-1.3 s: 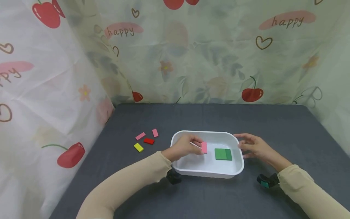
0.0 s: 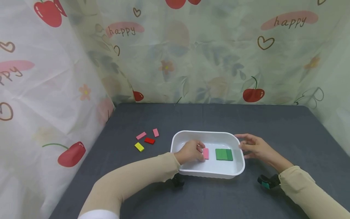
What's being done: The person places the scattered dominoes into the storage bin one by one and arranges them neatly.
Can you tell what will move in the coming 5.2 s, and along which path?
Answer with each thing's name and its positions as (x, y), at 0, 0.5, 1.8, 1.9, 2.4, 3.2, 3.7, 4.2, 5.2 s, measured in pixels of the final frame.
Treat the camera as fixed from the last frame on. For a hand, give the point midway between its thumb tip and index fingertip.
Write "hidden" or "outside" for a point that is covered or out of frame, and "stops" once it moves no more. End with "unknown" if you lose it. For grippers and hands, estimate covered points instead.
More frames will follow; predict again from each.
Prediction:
pink domino: (206, 154) (206, 154) (213, 154) stops
left hand: (203, 153) (201, 155) (209, 154) (209, 154) (210, 154) (171, 104) (155, 120) (156, 130) (159, 129)

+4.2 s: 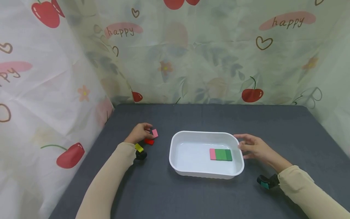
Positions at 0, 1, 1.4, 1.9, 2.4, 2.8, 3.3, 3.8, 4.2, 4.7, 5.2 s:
pink domino: (155, 133) (157, 130) (178, 118) (199, 145) (200, 153) (199, 154) (199, 153) (199, 153) (199, 153) (204, 153) (208, 154)
left hand: (155, 130) (158, 130) (177, 120) (198, 144) (199, 151) (198, 152) (198, 153) (197, 151) (196, 155) (201, 155) (204, 155)

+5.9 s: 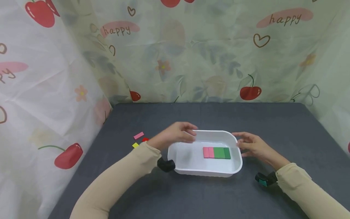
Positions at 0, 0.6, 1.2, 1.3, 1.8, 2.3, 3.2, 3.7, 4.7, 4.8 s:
pink domino: (138, 136) (138, 136) (138, 136) (138, 136) (139, 136) (138, 132) (189, 137) (199, 151) stops
left hand: (195, 133) (141, 122) (137, 134) (138, 134) (141, 135) (140, 132) (188, 136) (197, 150) (195, 152) (195, 152)

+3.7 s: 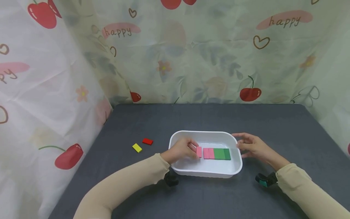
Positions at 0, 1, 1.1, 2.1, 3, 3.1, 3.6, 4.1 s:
left hand: (198, 151) (195, 153) (195, 153) (198, 154) (186, 129) (176, 120) (143, 124) (136, 143)

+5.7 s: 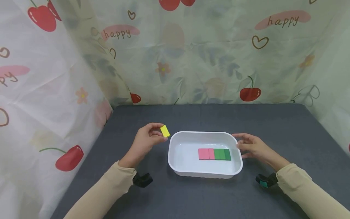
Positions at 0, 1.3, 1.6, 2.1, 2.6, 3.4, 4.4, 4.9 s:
yellow domino: (165, 131) (195, 154) stops
left hand: (166, 132) (194, 154) (193, 153) (191, 153) (192, 152) (193, 151) (193, 152) (190, 138)

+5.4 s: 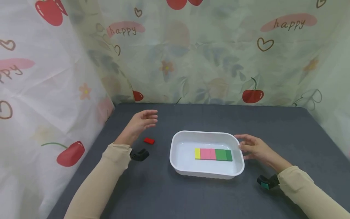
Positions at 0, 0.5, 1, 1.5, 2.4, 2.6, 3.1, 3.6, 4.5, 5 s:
red domino: (149, 141) (149, 141) (150, 141) (150, 141) (151, 143) (152, 143) (152, 143) (157, 130) (194, 150) (193, 154)
left hand: (158, 117) (148, 134) (149, 139) (149, 140) (151, 140) (153, 142) (153, 141) (159, 130) (193, 150) (191, 153)

